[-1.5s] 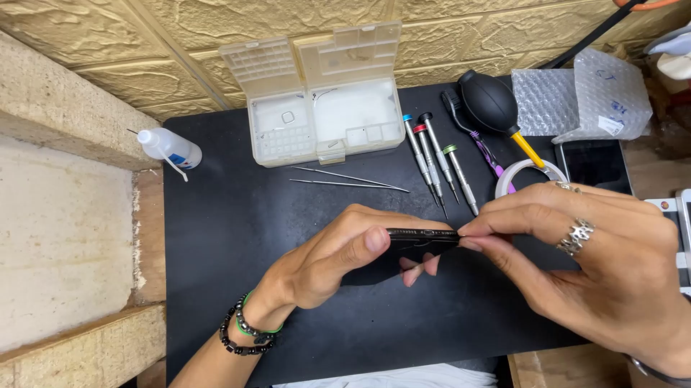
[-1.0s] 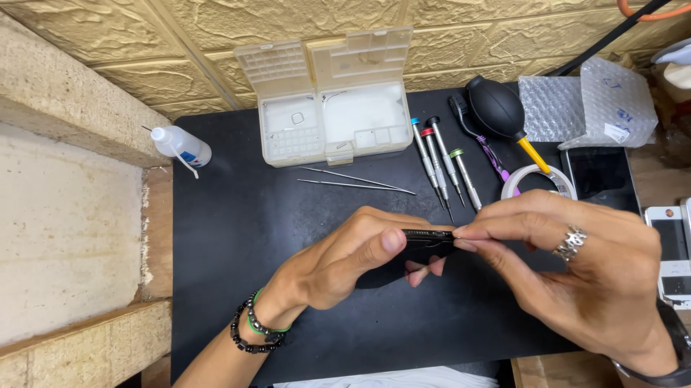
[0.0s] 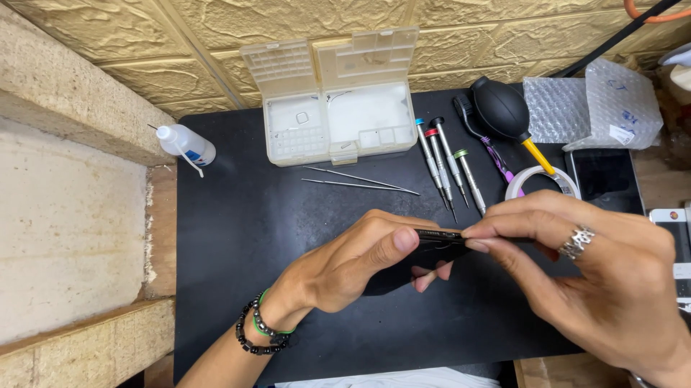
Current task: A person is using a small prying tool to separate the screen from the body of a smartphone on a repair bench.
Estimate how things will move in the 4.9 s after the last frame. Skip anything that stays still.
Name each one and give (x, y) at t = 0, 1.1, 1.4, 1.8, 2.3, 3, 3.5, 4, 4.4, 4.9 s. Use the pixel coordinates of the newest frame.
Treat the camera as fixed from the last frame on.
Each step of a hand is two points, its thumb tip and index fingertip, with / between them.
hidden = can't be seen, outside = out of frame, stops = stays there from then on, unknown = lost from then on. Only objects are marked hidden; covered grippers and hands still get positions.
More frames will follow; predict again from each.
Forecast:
black smartphone: (430, 252) (438, 247) (431, 247) (436, 249) (432, 248) (435, 248) (433, 251) (419, 258) (418, 269) (419, 257)
thin metal prying tool: (499, 239) (484, 240) (480, 240) (474, 239) (472, 244) (478, 243) (472, 246) (462, 246) (466, 248) (468, 237)
left hand: (414, 231)/(452, 278) (423, 246)/(441, 277) (410, 238)/(451, 271) (417, 240)/(463, 268) (415, 237)/(449, 277) (415, 240)/(471, 256) (416, 236)/(447, 279) (414, 235)/(443, 287) (420, 239)/(446, 295) (412, 233)/(447, 284)
right hand: (480, 240)/(477, 232) (528, 231)/(504, 227) (494, 231)/(491, 231) (489, 233)/(487, 233) (480, 240)/(484, 234) (486, 237)/(488, 234) (480, 246)/(478, 237) (469, 247)/(465, 241) (468, 249)/(462, 244) (470, 238)/(469, 232)

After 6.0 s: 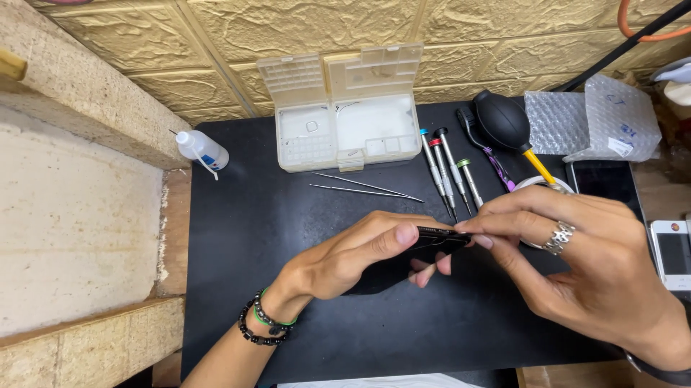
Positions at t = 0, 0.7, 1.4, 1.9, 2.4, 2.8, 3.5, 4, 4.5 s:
black smartphone: (421, 248) (381, 247) (411, 215) (398, 251) (392, 267) (390, 274) (390, 278) stops
thin metal prying tool: (473, 234) (504, 209) hidden hidden hidden hidden (413, 261) (406, 265) (409, 267)
left hand: (414, 230)/(460, 258) (373, 187)/(437, 218) (356, 172)/(411, 167) (358, 226)/(382, 223) (375, 317)/(369, 236) (361, 310)/(359, 249) (339, 309)/(332, 291) (338, 302)/(337, 283) (337, 297)/(344, 281)
right hand: (482, 232)/(465, 227) (501, 211)/(490, 205) (429, 257)/(466, 206) (442, 265)/(446, 227) (431, 302)/(421, 233) (431, 311)/(413, 236) (436, 311)/(412, 241) (418, 314)/(411, 244) (418, 314)/(412, 245)

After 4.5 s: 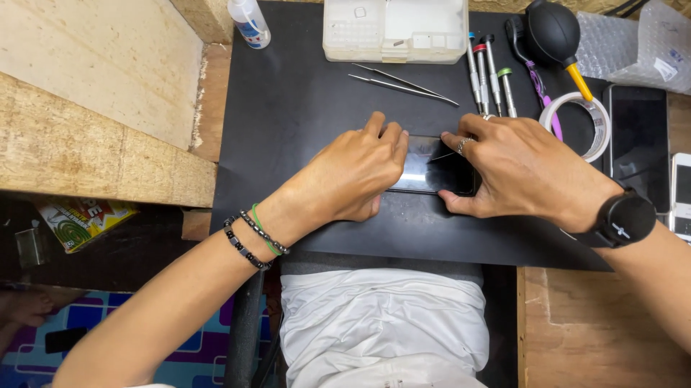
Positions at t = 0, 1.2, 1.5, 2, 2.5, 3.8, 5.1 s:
black smartphone: (419, 164) (417, 159) (423, 156) (426, 153) (416, 151) (387, 161) (377, 163)
thin metal prying tool: (443, 157) (416, 218) (403, 202) (391, 192) (380, 183) (374, 139) (371, 153)
left hand: (368, 181)/(381, 159) (377, 191)/(400, 127) (378, 190)/(389, 139) (374, 186)/(391, 122) (359, 187)/(370, 118) (363, 188)/(355, 95) (361, 188)/(355, 94)
right hand: (444, 201)/(449, 138) (440, 190)/(418, 174) (421, 184)/(403, 157) (411, 177)/(390, 158) (373, 184)/(375, 149) (374, 192)/(373, 123) (376, 185)/(387, 131)

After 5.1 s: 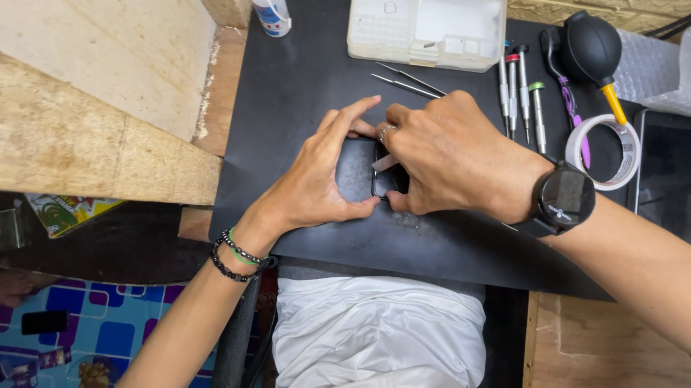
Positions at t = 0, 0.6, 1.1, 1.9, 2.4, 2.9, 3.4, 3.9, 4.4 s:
black smartphone: (393, 176) (395, 177) (410, 172) (408, 177) (437, 167) (446, 169) (444, 169) (447, 170) (452, 172)
thin metal prying tool: (385, 163) (390, 166) (392, 167) (400, 168) (486, 166) (527, 209) (518, 225) (523, 228) (527, 229)
left hand: (375, 202)/(379, 100) (378, 202)/(380, 100) (393, 198)/(395, 98) (383, 203)/(381, 104) (385, 198)/(394, 113) (388, 188)/(398, 136) (384, 188)/(398, 133) (388, 190)/(404, 132) (448, 208)/(461, 130)
right hand: (388, 197)/(405, 140) (389, 199)/(410, 147) (397, 195)/(413, 152) (396, 201)/(398, 146) (467, 202)/(469, 138) (503, 205)/(510, 180) (489, 204)/(506, 189) (500, 202)/(505, 186) (505, 203)/(505, 192)

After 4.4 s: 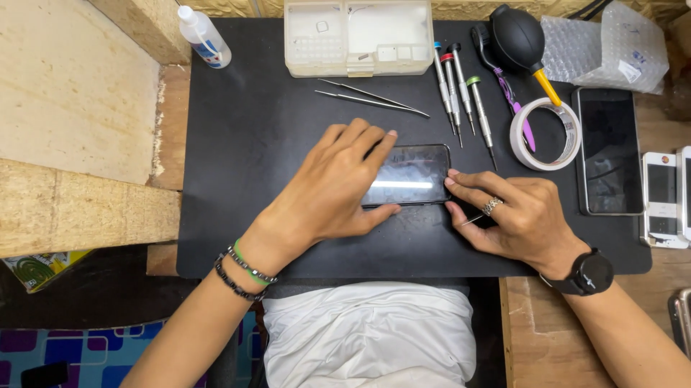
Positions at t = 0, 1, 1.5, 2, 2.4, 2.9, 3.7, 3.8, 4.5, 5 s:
black smartphone: (395, 175) (394, 174) (394, 177) (387, 175) (386, 175) (387, 176) (395, 176) (395, 176) (375, 167) (367, 190)
thin metal prying tool: (472, 220) (470, 222) (478, 214) (474, 195) (476, 193) (479, 188) hidden hidden hidden (308, 119)
left hand: (398, 209)/(395, 134) (388, 199)/(414, 142) (392, 208)/(412, 140) (357, 211)/(340, 145) (357, 209)/(339, 144) (357, 212)/(338, 148) (355, 197)/(345, 146) (354, 194)/(351, 149) (371, 206)/(362, 185) (345, 220)/(302, 205)
right hand: (449, 198)/(447, 186) (455, 197)/(446, 184) (449, 200)/(446, 182) (444, 200)/(449, 160) (444, 201)/(450, 156) (442, 204)/(451, 150) (453, 181)/(459, 144) (454, 180)/(459, 144) (373, 109)/(365, 80) (316, 165)/(308, 156)

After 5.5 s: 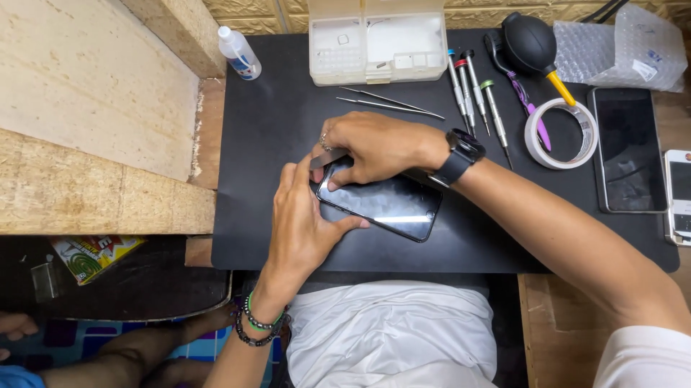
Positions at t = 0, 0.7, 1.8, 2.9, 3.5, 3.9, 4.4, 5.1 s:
black smartphone: (379, 200) (388, 197) (395, 185) (391, 185) (390, 183) (390, 183) (390, 183) (396, 182)
thin metal prying tool: (327, 158) (457, 199) (478, 200) (473, 229) (473, 221) (478, 214) (475, 213) (468, 202)
left hand: (370, 228)/(319, 154) (378, 228)/(344, 151) (413, 212)/(407, 181) (441, 211)/(432, 184) (443, 206)/(439, 175) (439, 209)/(452, 166) (441, 207)/(455, 165) (443, 214)/(455, 149)
right hand: (326, 190)/(327, 175) (424, 250)/(430, 171) (449, 219)/(457, 159) (465, 238)/(467, 223) (469, 228)/(476, 219) (472, 221)/(476, 206) (471, 216)/(473, 205) (470, 201)/(466, 189)

